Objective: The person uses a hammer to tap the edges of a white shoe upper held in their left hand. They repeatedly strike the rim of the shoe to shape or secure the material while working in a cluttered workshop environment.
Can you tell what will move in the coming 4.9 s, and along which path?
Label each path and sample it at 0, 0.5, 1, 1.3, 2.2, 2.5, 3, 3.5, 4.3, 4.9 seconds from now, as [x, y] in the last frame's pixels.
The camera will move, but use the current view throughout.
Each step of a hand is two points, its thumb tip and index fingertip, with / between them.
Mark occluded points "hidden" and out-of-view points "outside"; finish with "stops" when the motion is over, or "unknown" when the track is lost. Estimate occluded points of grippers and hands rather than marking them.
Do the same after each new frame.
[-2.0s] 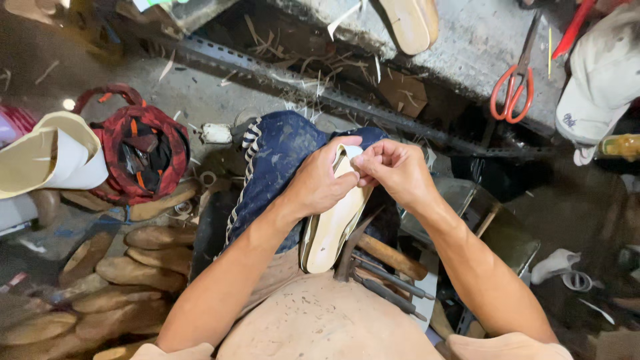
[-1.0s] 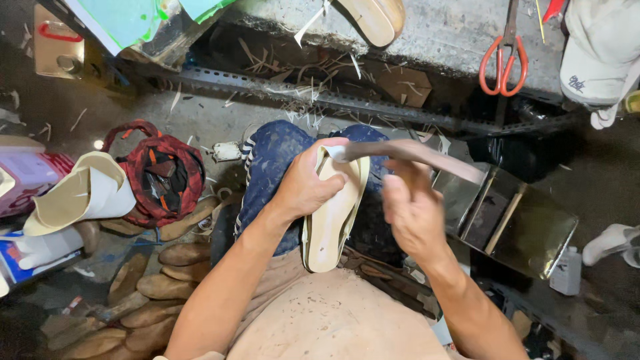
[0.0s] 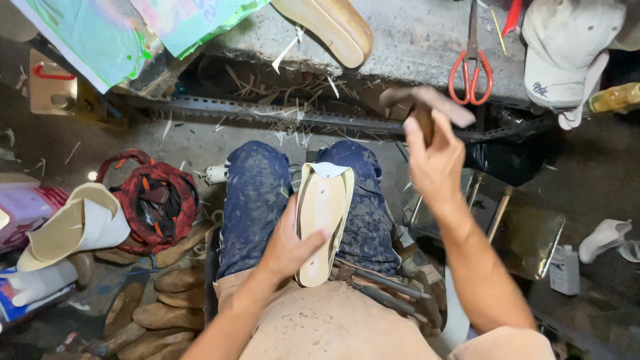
white shoe upper on wooden last: [323, 222] [304, 209] [274, 239] [340, 238] [339, 210] [272, 188] [311, 194] [321, 227] [320, 204] [322, 181]
black-handled metal pincers: [378, 285] [378, 285] [380, 280] [406, 311] [387, 275] [374, 320] [374, 249] [387, 263] [376, 241] [363, 203]
left hand: [326, 235]/[309, 190] [291, 242]/[268, 200] [301, 264]/[218, 196] [354, 254]/[323, 199] [341, 228]/[332, 169] [287, 192]/[212, 133] [322, 230]/[308, 162] [341, 225]/[351, 199] [344, 220]/[342, 177] [336, 190]/[346, 159]
right hand: [412, 122]/[418, 112] [422, 139]/[416, 131] [403, 268]/[361, 264] [410, 319]/[386, 297] [387, 275]/[378, 265] [384, 320]/[375, 329] [376, 257]/[369, 252] [396, 280]/[392, 269] [384, 258]/[388, 274] [367, 220]/[365, 225]

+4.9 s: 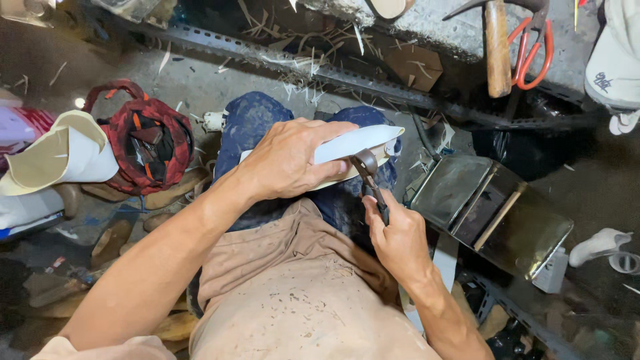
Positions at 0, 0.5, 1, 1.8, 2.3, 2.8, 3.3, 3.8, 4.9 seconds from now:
white shoe upper on wooden last: [328, 153] [333, 149] [321, 171] [318, 169] [314, 164] [315, 158] [311, 184] [308, 193] [304, 151]
black-handled metal pincers: [371, 185] [366, 181] [364, 208] [378, 202] [353, 181] [355, 217] [334, 244] [331, 255] [325, 193]
left hand: [342, 166]/[360, 131] [344, 160]/[361, 126] [343, 186]/[359, 148] [346, 163]/[347, 146] [335, 175]/[347, 143] [260, 188]/[246, 157] [282, 223]/[279, 201] [278, 230]/[278, 213] [267, 168]/[264, 144]
right hand: [371, 201]/[368, 206] [362, 187]/[359, 195] [364, 219]/[364, 222] [377, 227]/[391, 189] [360, 210]/[358, 177] [351, 238]/[347, 243] [336, 268]/[335, 259] [332, 282]/[331, 276] [333, 219]/[331, 217]

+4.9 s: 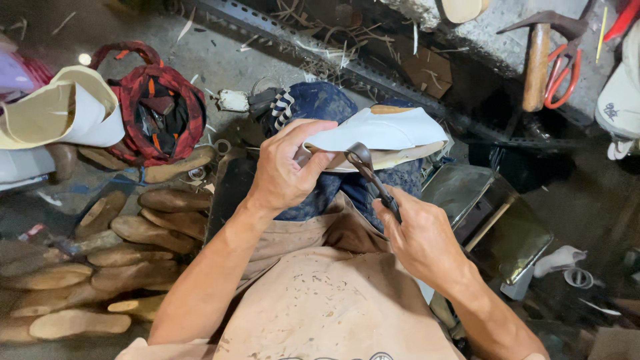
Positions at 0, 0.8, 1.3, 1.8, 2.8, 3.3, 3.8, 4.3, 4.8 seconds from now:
white shoe upper on wooden last: [375, 137] [376, 126] [376, 127] [378, 142] [378, 141] [384, 165] [365, 138] [357, 155] [354, 148]
black-handled metal pincers: [375, 182] [371, 173] [368, 173] [360, 198] [364, 178] [500, 123] [441, 220] [440, 183] [442, 178]
left hand: [334, 150]/[335, 125] [334, 143]/[338, 115] [334, 140]/[336, 116] [327, 186]/[342, 139] [336, 158]/[345, 128] [331, 198]/[346, 174] [351, 158]/[377, 126] [345, 168]/[358, 140] [336, 157]/[356, 132]
right hand: [381, 207]/[378, 206] [372, 188]/[371, 180] [368, 183]/[365, 173] [363, 207]/[363, 213] [375, 197]/[370, 169] [450, 149]/[471, 122] [387, 237]/[403, 231] [423, 176]/[417, 181] [422, 174]/[416, 178]

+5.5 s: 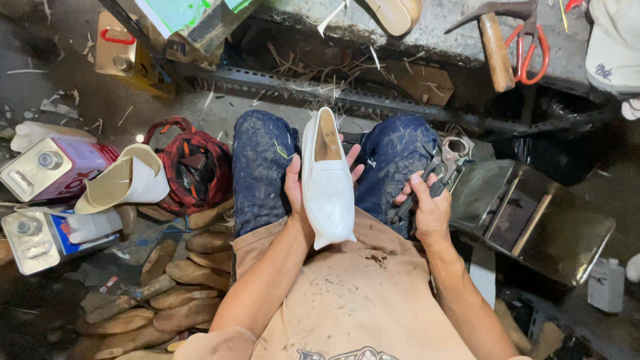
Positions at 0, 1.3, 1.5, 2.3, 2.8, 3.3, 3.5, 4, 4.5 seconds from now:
white shoe upper on wooden last: [327, 180] [329, 190] [330, 193] [327, 163] [319, 169] [322, 168] [322, 170] [341, 181] [345, 179]
black-handled metal pincers: [435, 180] [434, 175] [433, 177] [441, 176] [435, 173] [436, 173] [436, 174] [419, 143] [385, 107]
left hand: [298, 156]/[325, 134] [305, 166]/[350, 155] [305, 170]/[355, 159] [285, 184]/[308, 120] [299, 186]/[335, 149] [303, 182]/[340, 152] [304, 183]/[340, 152] [315, 198]/[303, 169] [352, 129]/[340, 119]
right hand: [414, 176]/[411, 181] [415, 176]/[411, 180] [413, 176]/[410, 179] [416, 178]/[412, 182] [413, 172]/[409, 174] [415, 173]/[411, 175] [415, 174]/[411, 176] [386, 162]/[395, 157] [360, 134]/[368, 128]

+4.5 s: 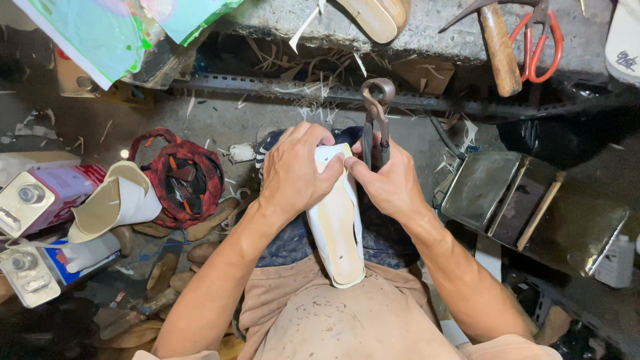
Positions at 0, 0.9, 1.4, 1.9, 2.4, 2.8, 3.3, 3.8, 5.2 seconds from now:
white shoe upper on wooden last: [337, 215] [310, 223] [330, 236] [325, 229] [333, 237] [320, 227] [315, 217] [314, 215] [310, 211]
black-handled metal pincers: [376, 128] [360, 294] [382, 322] [356, 287] [385, 320] [346, 285] [344, 274] [342, 266] [335, 257]
left hand: [341, 159]/[327, 147] [320, 230]/[303, 190] [318, 262]/[328, 238] [307, 253]/[315, 236] [336, 278]/[330, 255] [321, 266]/[302, 228] [316, 244]/[300, 220] [312, 241]/[294, 219] [273, 236]/[269, 204]
right hand: [351, 161]/[359, 152] [365, 318]/[333, 301] [385, 341]/[343, 323] [350, 297]/[343, 265] [378, 338]/outside [349, 295]/[337, 275] [347, 284]/[334, 258] [342, 276]/[333, 261] [354, 264]/[337, 248]

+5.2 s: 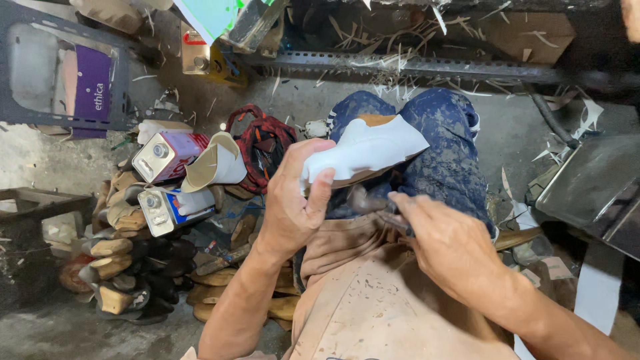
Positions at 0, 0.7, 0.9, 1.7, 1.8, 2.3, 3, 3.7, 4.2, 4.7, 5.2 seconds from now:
white shoe upper on wooden last: [365, 150] [367, 149] [371, 151] [367, 162] [368, 161] [370, 163] [406, 168] [401, 167] [394, 167] [392, 177] [385, 185]
wooden-handled hammer: [631, 13] [631, 13] [631, 13] [631, 13] [631, 13] [631, 13] [546, 62] [361, 183] [348, 183] [367, 169] [317, 166]
black-handled metal pincers: [390, 212] [386, 201] [391, 213] [386, 217] [379, 220] [467, 263] [473, 260] stops
left hand: [328, 171]/[328, 143] [333, 172]/[331, 146] [344, 185]/[341, 156] [345, 194]/[337, 168] [343, 195]/[334, 170] [338, 173]/[332, 154] [379, 164]/[372, 144] [383, 173]/[374, 147] [382, 173]/[373, 147] [375, 196]/[375, 162] [373, 201]/[375, 172]
right hand: [410, 222]/[394, 206] [403, 212]/[394, 195] [400, 235]/[396, 217] [390, 234]/[384, 218] [381, 233]/[378, 223] [465, 270]/[474, 236] [565, 65]/[575, 70] [393, 175]/[400, 164] [394, 179]/[396, 173] [429, 166]/[430, 184] [377, 178]/[379, 165]

